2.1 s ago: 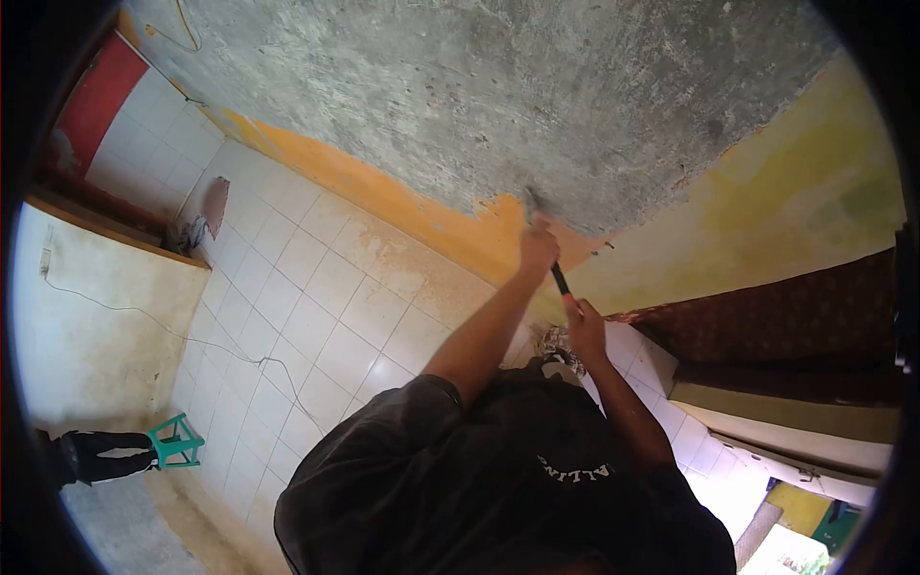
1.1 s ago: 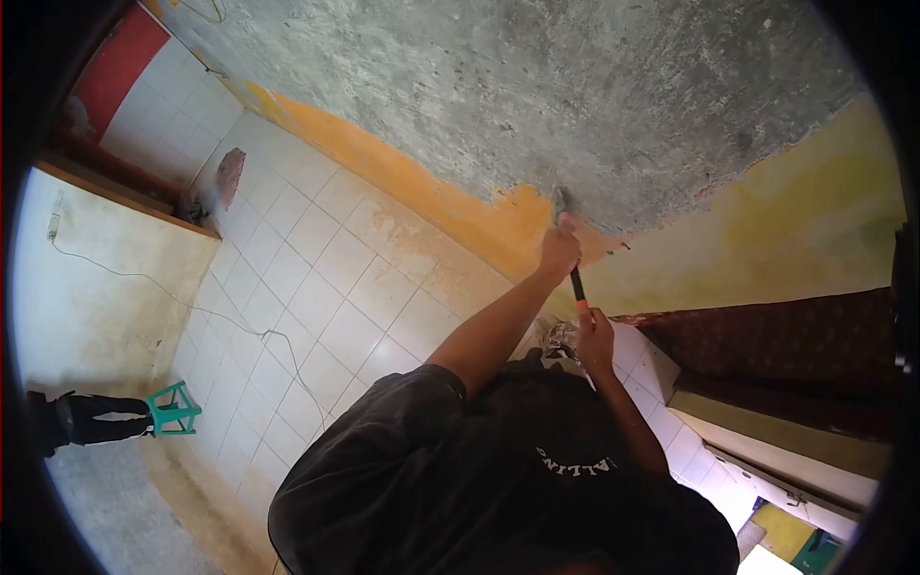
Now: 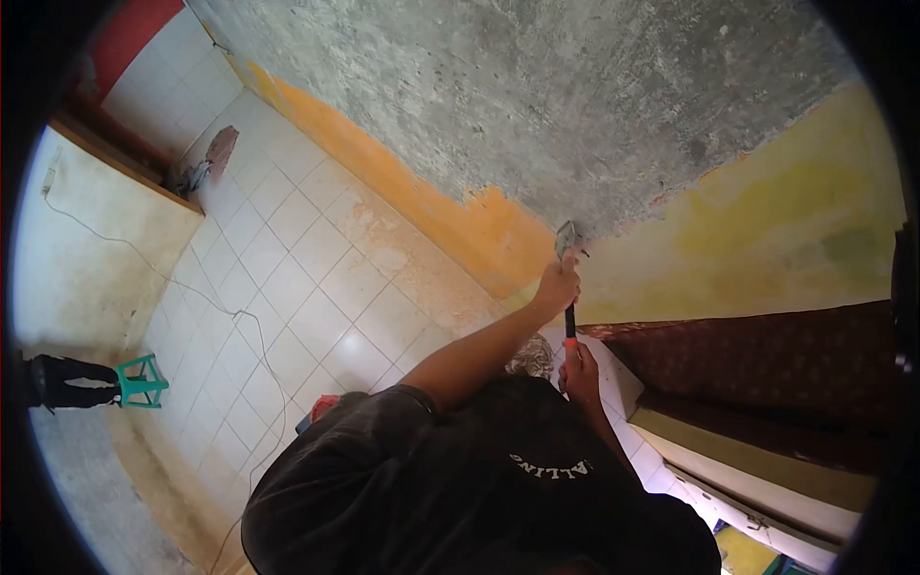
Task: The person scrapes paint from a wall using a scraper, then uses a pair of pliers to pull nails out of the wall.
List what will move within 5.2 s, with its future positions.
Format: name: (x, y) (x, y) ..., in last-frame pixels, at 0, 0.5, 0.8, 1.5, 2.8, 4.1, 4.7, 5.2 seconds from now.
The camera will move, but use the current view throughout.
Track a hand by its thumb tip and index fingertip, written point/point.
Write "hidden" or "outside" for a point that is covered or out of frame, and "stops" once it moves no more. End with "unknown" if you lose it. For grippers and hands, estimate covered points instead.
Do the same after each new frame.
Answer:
paint scraper with black and orange handle: (569, 306) (572, 303) (549, 281) (554, 293) (549, 294) (513, 255) (531, 277) (510, 255)
left hand: (572, 253)/(578, 268) (573, 252)/(579, 265) (551, 229)/(557, 244) (562, 243)/(564, 257) (559, 245)/(561, 260) (520, 214)/(524, 227) (545, 235)/(547, 250) (521, 211)/(524, 227)
right hand: (572, 348)/(563, 351) (574, 343)/(568, 346) (554, 321)/(555, 324) (552, 333)/(550, 340) (541, 330)/(535, 334) (516, 302)/(521, 309) (523, 321)/(523, 326) (511, 300)/(512, 307)

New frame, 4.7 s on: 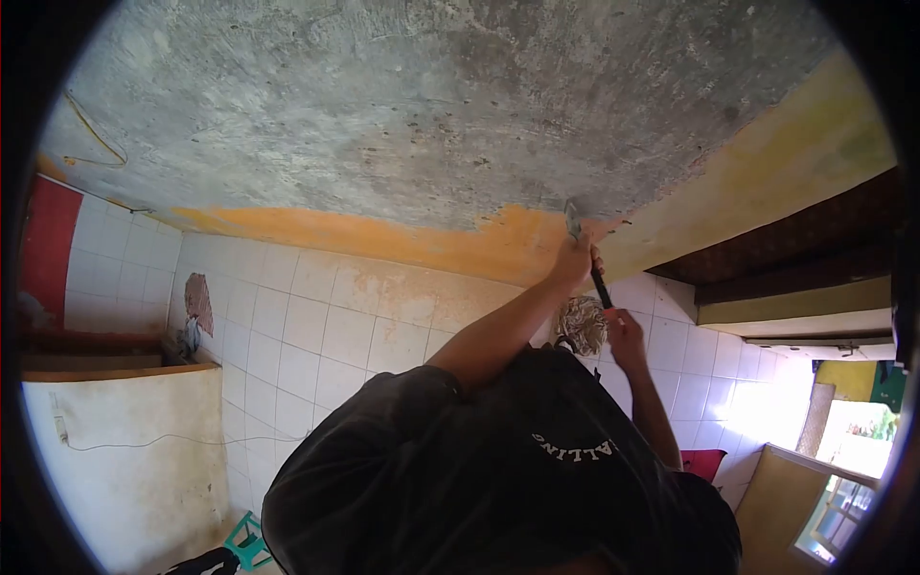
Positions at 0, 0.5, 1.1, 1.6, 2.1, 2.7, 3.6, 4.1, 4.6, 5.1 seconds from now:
paint scraper with black and orange handle: (595, 272) (565, 262) (592, 269) (559, 258) (551, 259) (536, 252) (545, 261) (637, 281) (654, 279) (647, 275)
left hand: (589, 228)/(595, 240) (553, 216)/(562, 228) (579, 228)/(585, 244) (542, 218)/(552, 226) (537, 219)/(544, 227) (520, 215)/(529, 220) (516, 222)/(534, 229) (607, 231)/(620, 245) (626, 236)/(639, 246) (619, 233)/(632, 242)
right hand: (609, 314)/(608, 317) (589, 302)/(590, 306) (609, 310)/(608, 318) (586, 298)/(590, 301) (577, 299)/(580, 303) (567, 288)/(573, 293) (574, 303)/(571, 304) (658, 316)/(641, 313) (675, 302)/(658, 305) (671, 299)/(655, 305)

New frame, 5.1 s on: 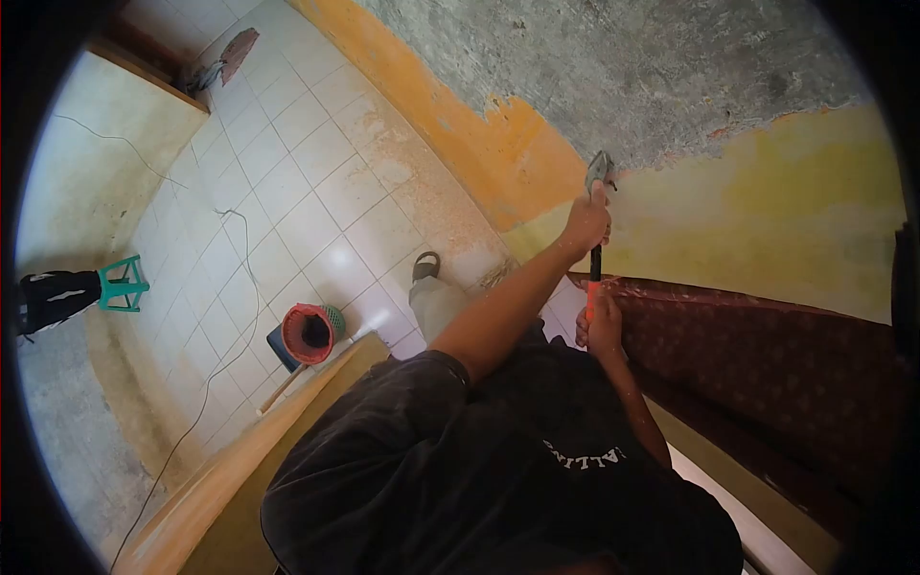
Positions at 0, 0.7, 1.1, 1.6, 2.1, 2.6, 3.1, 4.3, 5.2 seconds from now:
paint scraper with black and orange handle: (597, 247) (597, 256) (598, 256) (593, 252) (591, 253) (579, 244) (578, 240) (561, 225) (566, 227)
left hand: (599, 183)/(606, 208) (604, 190)/(609, 214) (605, 192)/(610, 218) (600, 188)/(604, 214) (603, 184)/(604, 221) (592, 179)/(592, 214) (586, 175)/(587, 211) (570, 162)/(574, 193) (576, 175)/(578, 190)
right hand: (601, 290)/(582, 287) (599, 298)/(581, 294) (600, 299)/(581, 297) (595, 295)/(577, 294) (590, 294)/(572, 294) (577, 285)/(560, 286) (578, 279)/(560, 281) (565, 267)/(551, 267) (564, 267)/(549, 272)

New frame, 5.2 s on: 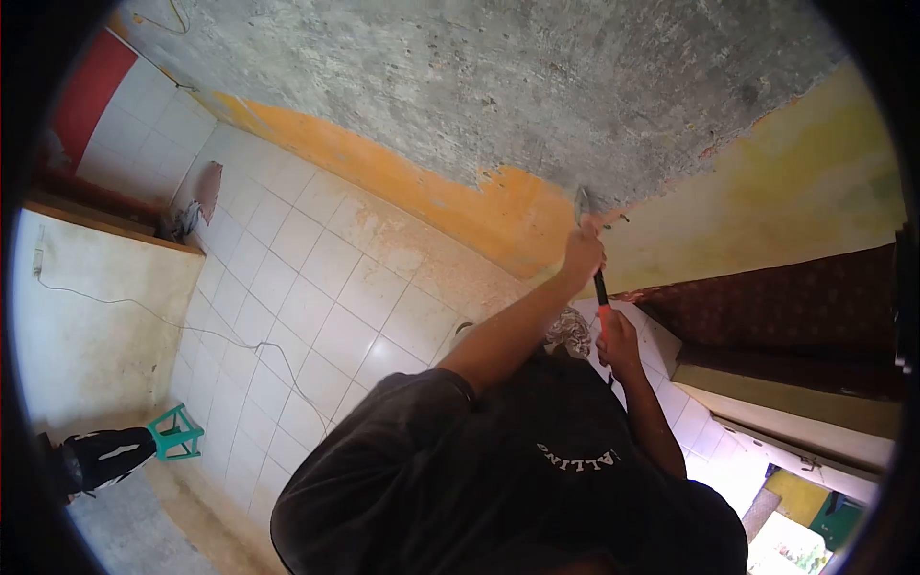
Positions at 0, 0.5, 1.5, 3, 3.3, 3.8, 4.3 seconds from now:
paint scraper with black and orange handle: (598, 273) (581, 259) (512, 213) (595, 258) (595, 269) (603, 276) (583, 259)
left hand: (589, 222)/(595, 234) (569, 211)/(573, 219) (501, 170)/(505, 177) (580, 205)/(592, 222) (588, 211)/(596, 231) (600, 219)/(608, 239) (579, 208)/(590, 226)
right hand: (609, 310)/(597, 317) (592, 296)/(584, 306) (531, 254)/(529, 263) (610, 303)/(601, 307) (600, 310)/(594, 315) (605, 323)/(597, 327) (588, 307)/(586, 309)

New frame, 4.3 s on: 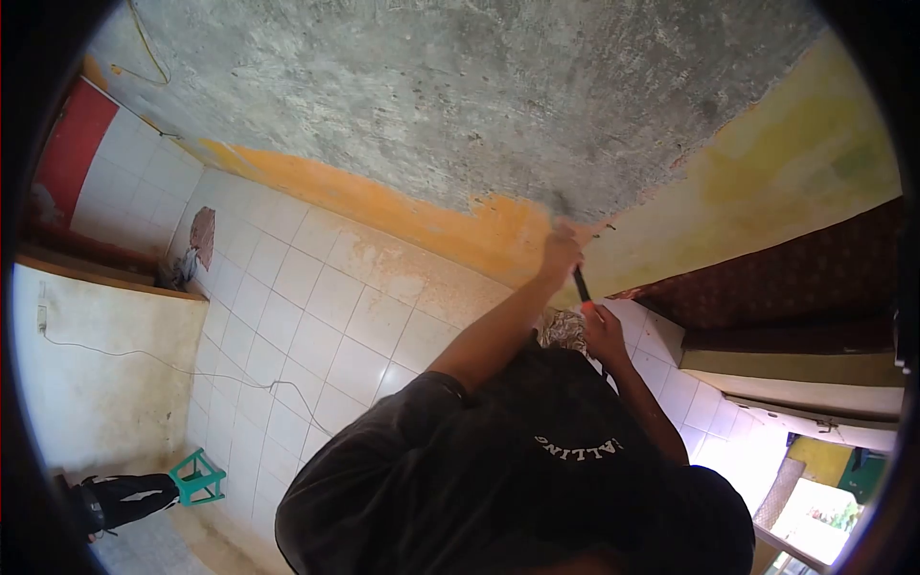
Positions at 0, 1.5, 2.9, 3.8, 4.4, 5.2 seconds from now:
paint scraper with black and orange handle: (576, 270) (562, 267) (545, 259) (486, 227) (531, 255) (624, 287)
left hand: (568, 223)/(579, 238) (549, 219)/(560, 234) (532, 212)/(546, 230) (461, 180)/(481, 195) (512, 207)/(530, 225) (605, 239)/(619, 250)
right hand: (587, 313)/(585, 315) (574, 306)/(568, 317) (557, 297)/(559, 300) (503, 263)/(508, 270) (545, 301)/(543, 301) (639, 330)/(631, 330)

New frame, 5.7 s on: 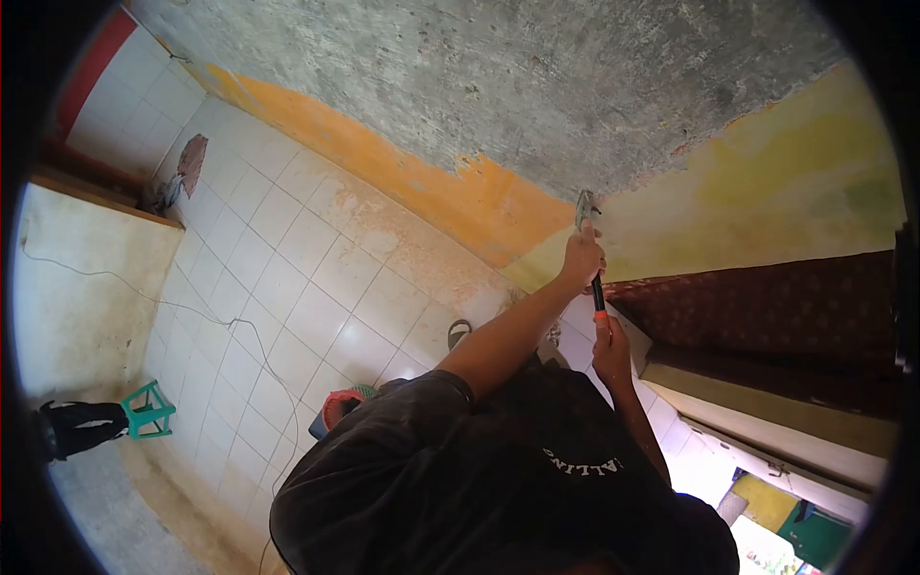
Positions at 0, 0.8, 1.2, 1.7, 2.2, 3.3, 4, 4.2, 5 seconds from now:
paint scraper with black and orange handle: (597, 277) (599, 276) (592, 267) (589, 270) (590, 266) (560, 256) (552, 250) (570, 260) (559, 255)
left hand: (586, 220)/(601, 238) (581, 220)/(597, 236) (577, 214)/(591, 229) (578, 215)/(593, 233) (575, 215)/(590, 230) (551, 204)/(561, 221) (544, 203)/(555, 214) (558, 211)/(568, 221) (552, 210)/(555, 216)
right hand: (601, 321)/(598, 326) (606, 317)/(603, 324) (603, 302)/(601, 309) (597, 311)/(597, 314) (600, 312)/(599, 314) (570, 298)/(570, 304) (564, 296)/(566, 300) (576, 304)/(576, 309) (566, 295)/(569, 299)

